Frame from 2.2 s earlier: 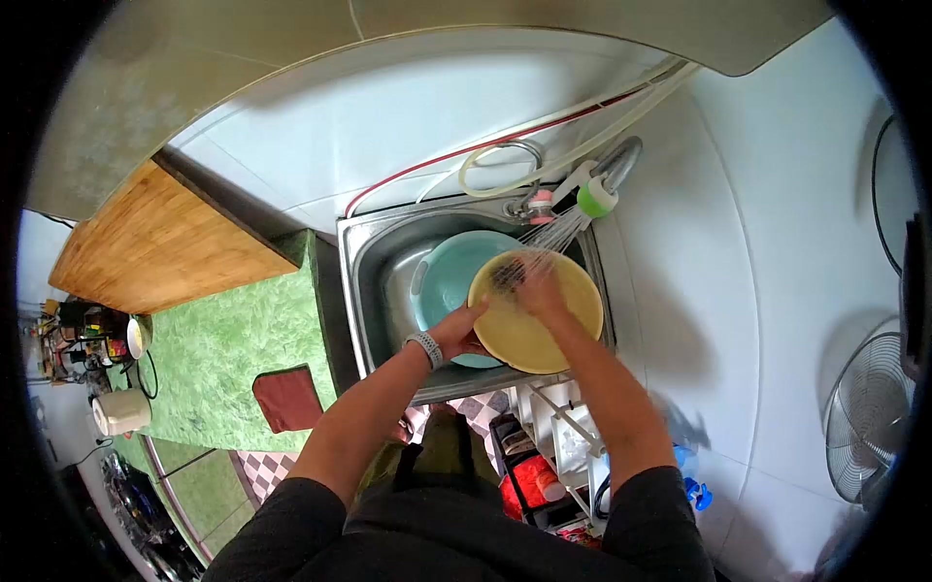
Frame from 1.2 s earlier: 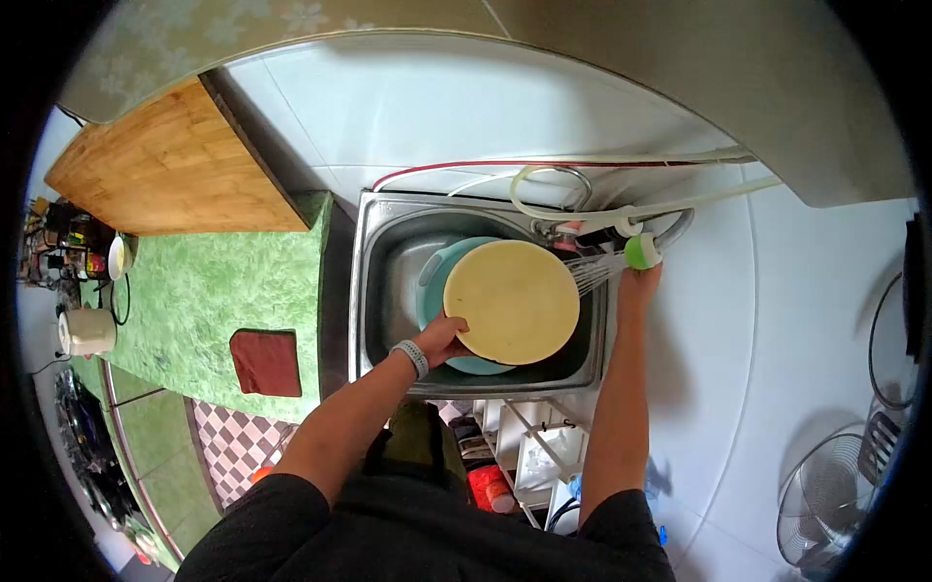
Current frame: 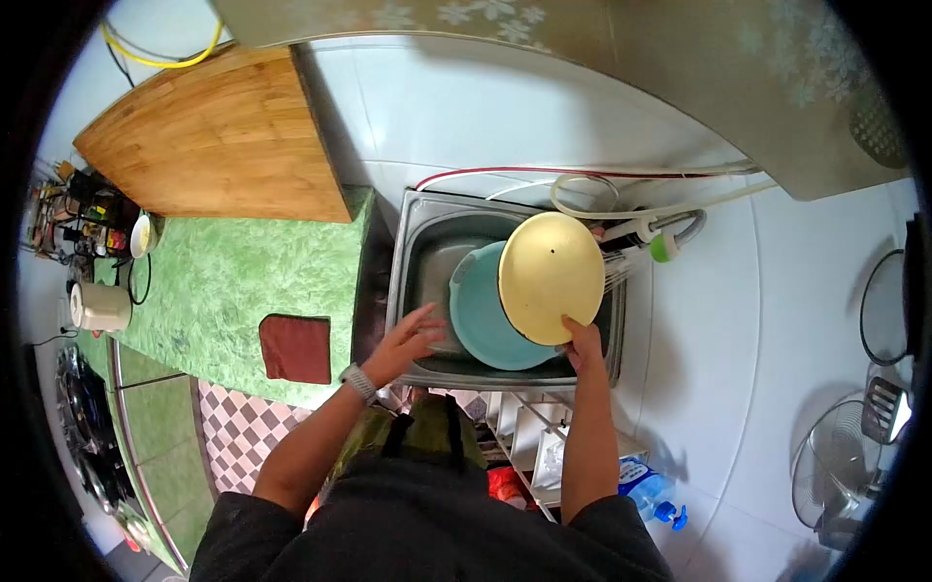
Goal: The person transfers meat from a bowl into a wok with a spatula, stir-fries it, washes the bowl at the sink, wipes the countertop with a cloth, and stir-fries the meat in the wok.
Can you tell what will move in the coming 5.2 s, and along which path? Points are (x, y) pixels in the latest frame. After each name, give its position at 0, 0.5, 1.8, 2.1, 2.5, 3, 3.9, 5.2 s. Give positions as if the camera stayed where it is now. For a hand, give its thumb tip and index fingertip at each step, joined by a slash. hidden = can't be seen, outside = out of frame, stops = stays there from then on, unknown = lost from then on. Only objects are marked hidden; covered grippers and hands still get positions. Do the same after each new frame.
yellow bowl: (552, 278) (497, 312) (264, 359) (158, 347) (139, 329) (113, 332) (113, 332) hidden
left hand: (431, 335)/(429, 304) (230, 427)/(231, 407) (296, 565)/(298, 560) (305, 563)/(309, 558) (246, 540)/(252, 534) (217, 548)/(223, 547) (90, 441)/(95, 434) (91, 433)/(93, 430)
right hand: (564, 318)/(564, 316) (550, 332)/(550, 326) (442, 297)/(457, 271) (265, 307)/(267, 294) (217, 305)/(223, 293) (202, 291)/(206, 286) (79, 414)/(75, 412) (65, 393)/(64, 385)

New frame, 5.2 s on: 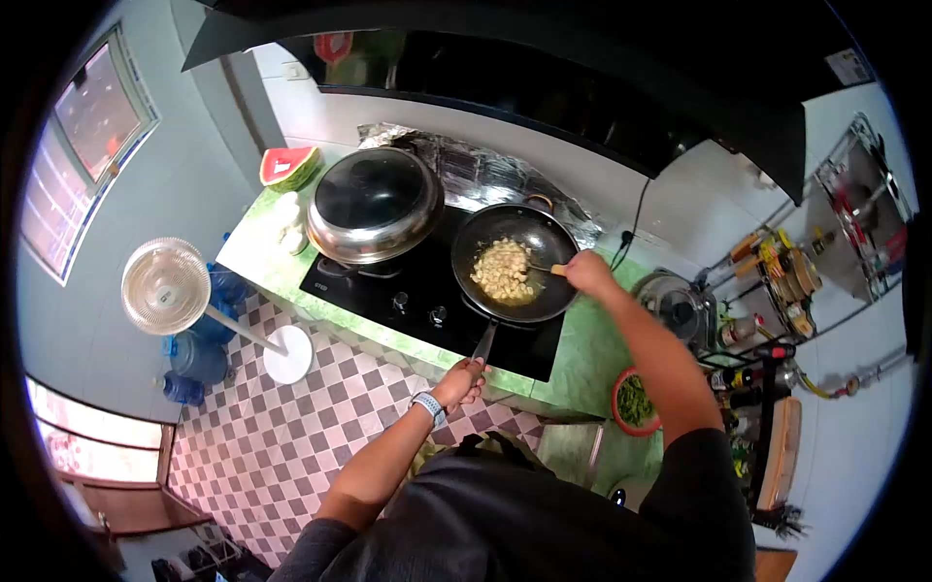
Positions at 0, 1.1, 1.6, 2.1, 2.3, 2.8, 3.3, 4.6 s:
metal spatula with wooden handle: (540, 269) (499, 307) (570, 278) (529, 269) (537, 285) (522, 287) (523, 275) (512, 251)
right hand: (562, 271)/(572, 271) (510, 325)/(519, 326) (600, 282)/(608, 286) (545, 276)/(551, 278) (563, 316)/(564, 299) (545, 315)/(543, 302) (548, 303)/(544, 288) (533, 258)/(524, 252)

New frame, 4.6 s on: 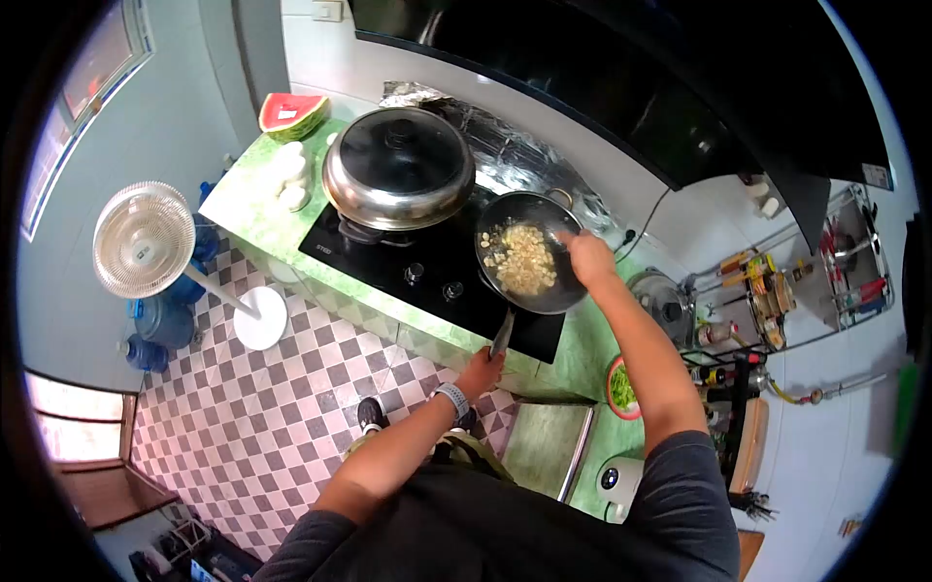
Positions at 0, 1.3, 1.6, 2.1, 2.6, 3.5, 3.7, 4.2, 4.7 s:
metal spatula with wooden handle: (550, 237) (557, 280) (572, 290) (583, 263) (565, 285) (570, 284) (535, 286) (558, 235) (529, 254)
right hand: (575, 248)/(564, 240) (582, 320)/(577, 299) (596, 320)/(588, 304) (609, 259)/(603, 267) (589, 329)/(583, 311) (588, 315)/(585, 302) (555, 308)/(547, 292) (580, 245)/(567, 231) (561, 279)/(548, 264)

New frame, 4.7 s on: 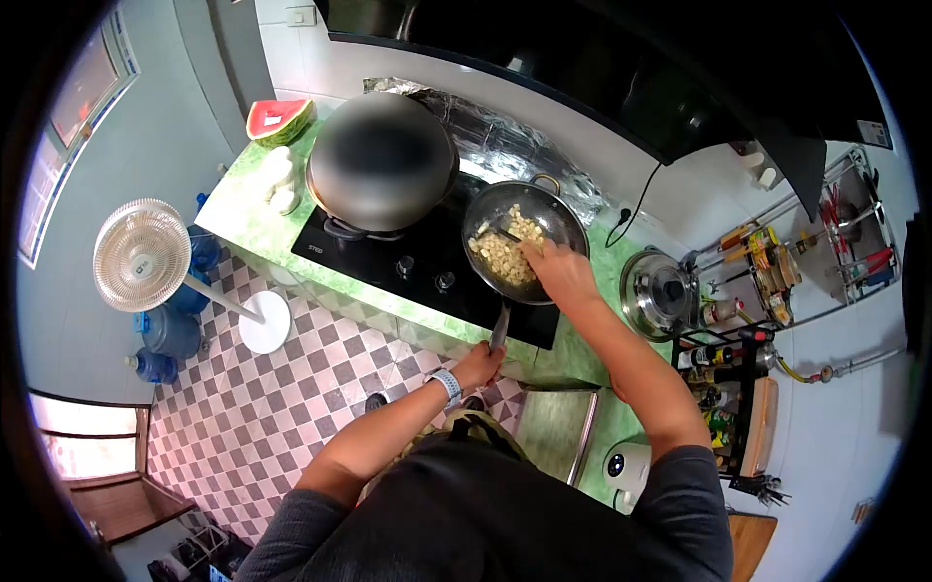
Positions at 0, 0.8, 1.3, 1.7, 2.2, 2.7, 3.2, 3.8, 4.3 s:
metal spatula with wooden handle: (511, 239) (513, 223) (524, 243) (541, 216) (561, 288) (591, 254) (549, 262) (557, 264) (582, 239)
right hand: (546, 262)/(531, 247) (544, 242)/(528, 229) (564, 258)/(545, 244) (563, 227)/(550, 213) (604, 314)/(585, 291) (624, 247)/(623, 254) (574, 297)/(566, 279) (592, 304)/(578, 274) (605, 264)/(599, 253)

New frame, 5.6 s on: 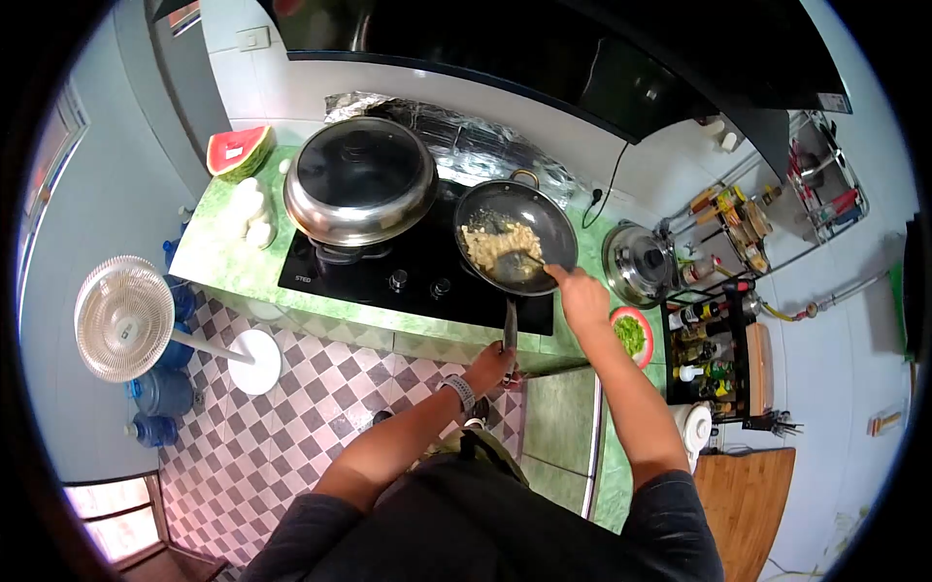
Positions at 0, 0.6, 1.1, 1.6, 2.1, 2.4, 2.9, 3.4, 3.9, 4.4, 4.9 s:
metal spatula with wooden handle: (536, 262) (555, 228) (568, 267) (546, 270) (541, 204) (545, 223) (530, 236) (515, 239) (533, 211) (545, 214) (564, 282)
right hand: (573, 287)/(557, 267) (580, 228)/(576, 232) (609, 307)/(596, 280) (583, 287)/(566, 273) (568, 217)/(552, 205) (577, 235)/(564, 226) (572, 252)/(554, 239) (557, 260)/(540, 245) (558, 221)/(542, 204) (566, 226)/(554, 213) (609, 303)/(582, 282)

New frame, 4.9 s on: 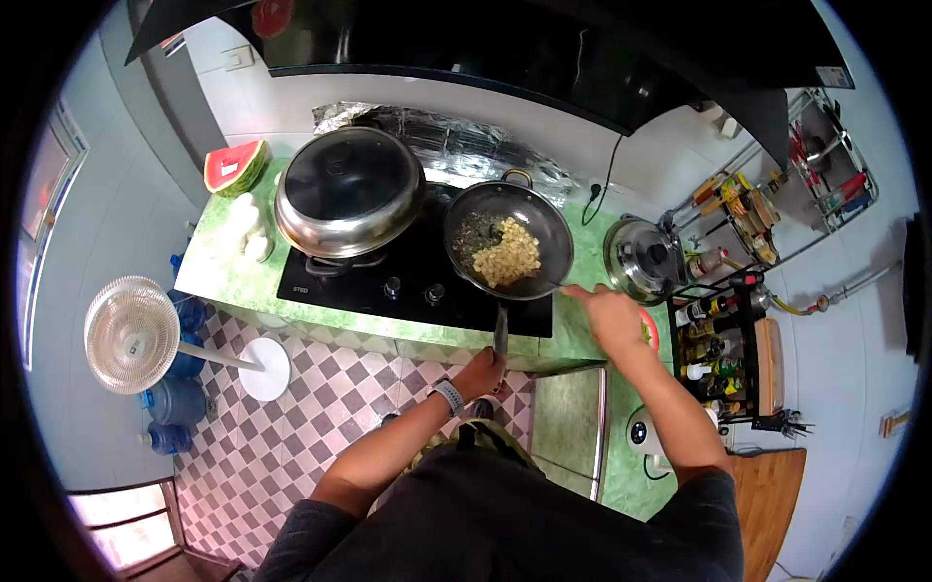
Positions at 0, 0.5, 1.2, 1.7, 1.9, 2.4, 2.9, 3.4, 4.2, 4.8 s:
metal spatula with wooden handle: (550, 287) (572, 245) (572, 271) (547, 271) (545, 240) (543, 229) (553, 263) (525, 228) (552, 245) (514, 293)
left hand: (504, 354)/(500, 364) (503, 354)/(498, 364) (503, 355)/(499, 363) (501, 357)/(497, 366) (502, 357)/(498, 363) (502, 357)/(500, 363) (501, 357)/(498, 363) (505, 355)/(503, 363) (500, 365)/(497, 354) (499, 374)/(492, 351)
right hand: (599, 307)/(569, 286) (599, 238)/(598, 243) (619, 302)/(598, 282) (587, 294)/(570, 276) (583, 266)/(569, 249) (580, 252)/(563, 236) (590, 291)/(575, 274) (553, 244)/(536, 232) (589, 274)/(573, 256) (543, 306)/(538, 299)

